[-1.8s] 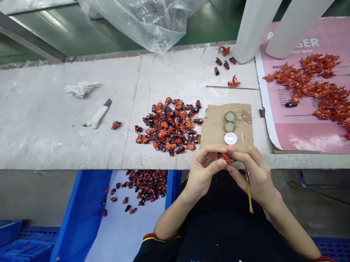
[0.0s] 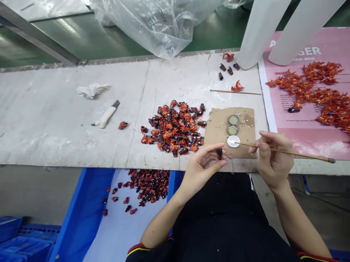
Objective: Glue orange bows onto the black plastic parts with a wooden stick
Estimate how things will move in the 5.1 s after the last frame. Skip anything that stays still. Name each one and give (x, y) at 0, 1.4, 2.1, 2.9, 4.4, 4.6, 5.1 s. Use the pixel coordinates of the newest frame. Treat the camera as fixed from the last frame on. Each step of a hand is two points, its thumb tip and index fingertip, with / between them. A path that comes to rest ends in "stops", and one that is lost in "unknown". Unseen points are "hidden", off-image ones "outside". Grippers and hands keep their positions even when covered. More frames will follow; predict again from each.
wooden glue stick: (284, 151) (263, 139) (258, 141) (257, 143) (291, 188) (267, 183) (264, 181)
black plastic part: (219, 153) (223, 150) (222, 149) (221, 149) (227, 151) (233, 154) (239, 160)
orange bow: hidden hidden hidden hidden (260, 155) (238, 162) (241, 162)
left hand: (228, 162)/(226, 146) (229, 156)/(230, 144) (230, 157)/(230, 144) (228, 155)/(229, 143) (230, 155)/(233, 143) (231, 157)/(239, 148) (242, 170)/(247, 156)
right hand: (259, 144)/(258, 133) (261, 132)/(256, 132) (253, 135)/(249, 136) (252, 138)/(247, 139) (260, 159)/(263, 164) (237, 167)/(242, 175) (237, 163)/(244, 171)

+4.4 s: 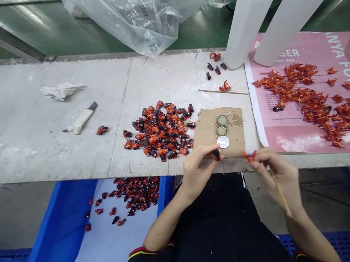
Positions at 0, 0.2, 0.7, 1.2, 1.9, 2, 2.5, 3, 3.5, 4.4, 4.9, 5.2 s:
wooden glue stick: (278, 186) (255, 183) (253, 182) (247, 182) (246, 178) (246, 178) (248, 180) (254, 169) (297, 129) (247, 166) (264, 148) (262, 152)
black plastic part: (216, 154) (222, 157) (228, 162) (222, 166) (220, 168) (219, 169) (228, 172) (215, 161) hidden hidden hidden hidden
orange bow: (249, 156) (228, 164) (230, 164) (226, 167) (225, 168) (224, 170) (224, 173) (220, 162) hidden hidden hidden hidden
black plastic part: (278, 108) (278, 108) (278, 108) (278, 108) (278, 108) (278, 108) (278, 108) (278, 108) (278, 108) (220, 156) (211, 152) (211, 153)
left hand: (220, 157)/(222, 145) (221, 158)/(228, 150) (231, 172)/(235, 158) (233, 173)/(230, 161) (232, 175)/(230, 166) (233, 178)/(229, 169) (234, 184)/(229, 171) (228, 169)/(223, 160) (168, 131)/(156, 114) (218, 159)/(221, 150) (215, 159)/(210, 149) (215, 159)/(210, 149)
right hand: (249, 159)/(251, 165) (227, 169)/(232, 176) (227, 165)/(233, 172) (227, 167)/(227, 170) (225, 167)/(225, 167) (225, 168)/(223, 164) (228, 172)/(225, 175) (233, 165)/(230, 156) (285, 114)/(282, 105) (219, 157)/(212, 150) (261, 140)/(233, 130) (245, 142)/(249, 125)

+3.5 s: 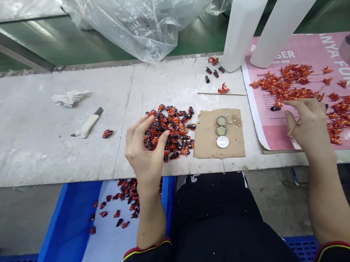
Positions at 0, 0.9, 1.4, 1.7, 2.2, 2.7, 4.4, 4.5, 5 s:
wooden glue stick: (294, 127) (245, 163) (260, 145) (258, 149) (258, 139) (247, 142) (298, 167) (343, 159) (341, 157)
black plastic part: (276, 108) (217, 155) (208, 152) (208, 152) (213, 152) (214, 153) (212, 151) stops
left hand: (169, 132)/(158, 117) (218, 158)/(219, 148) (215, 158)/(210, 148) (214, 158)/(210, 148) (219, 158)/(215, 148) (221, 159)/(217, 149) (218, 157)/(214, 147) stops
right hand: (282, 113)/(279, 104) (219, 155)/(211, 149) (257, 137)/(231, 129) (243, 141)/(245, 124) (255, 127)/(253, 129) (243, 131)/(241, 131) (291, 152)/(288, 143) (336, 147)/(331, 133) (327, 142)/(341, 148)

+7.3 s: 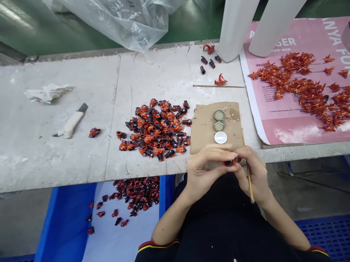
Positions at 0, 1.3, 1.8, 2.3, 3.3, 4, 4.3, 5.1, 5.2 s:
wooden glue stick: (247, 167) (262, 164) hidden hidden (246, 154) (258, 132) (261, 129) (250, 136) (250, 135)
black plastic part: (228, 162) (212, 150) hidden hidden hidden hidden hidden hidden hidden
orange bow: (233, 162) (217, 151) hidden hidden hidden hidden hidden hidden hidden
black plastic part: (326, 98) (326, 98) (326, 98) (335, 98) (211, 149) (206, 147) stops
left hand: (237, 169)/(237, 162) (220, 155)/(218, 148) (165, 134)/(157, 125) (163, 141)/(160, 132) (217, 153)/(215, 143) (217, 153)/(211, 141) (216, 152)/(213, 143) stops
right hand: (229, 163)/(228, 161) (241, 153)/(240, 145) outside (322, 97)/(327, 96) (226, 143)/(222, 133) (240, 134)/(233, 132) (252, 127)/(249, 126) (241, 135)/(237, 134) (241, 134)/(237, 134)

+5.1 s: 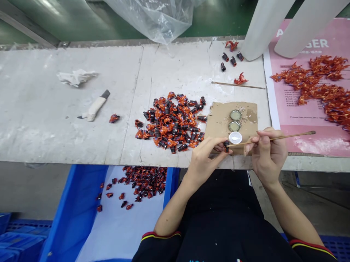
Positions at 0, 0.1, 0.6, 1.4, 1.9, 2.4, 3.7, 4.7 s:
wooden glue stick: (271, 139) (271, 138) (269, 139) (270, 141) (312, 158) outside (273, 165) (271, 164)
black plastic part: (226, 146) (226, 145) (226, 144) (226, 144) (225, 144) (223, 142) (264, 157) (258, 161)
orange bow: hidden hidden hidden hidden hidden outside (259, 156) (255, 159)
left hand: (230, 151)/(230, 142) (230, 151)/(229, 142) (230, 151)/(229, 142) (228, 151)/(228, 142) (227, 150)/(227, 140) (225, 149)/(222, 139) (253, 162)/(264, 153) (255, 166)/(263, 161)
right hand: (261, 137)/(256, 135) (261, 136)/(256, 135) (259, 137)/(254, 135) (258, 140)/(254, 138) (303, 152)/(295, 143) outside (255, 158)/(255, 164) (251, 159)/(253, 163)

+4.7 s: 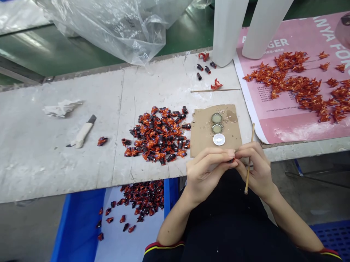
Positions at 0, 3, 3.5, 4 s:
pile of black and orange parts: (159, 135) (150, 141) (142, 137) (121, 138)
left hand: (235, 164)/(237, 159) (172, 132)/(171, 121) (182, 134)/(187, 121) (149, 137)/(151, 131)

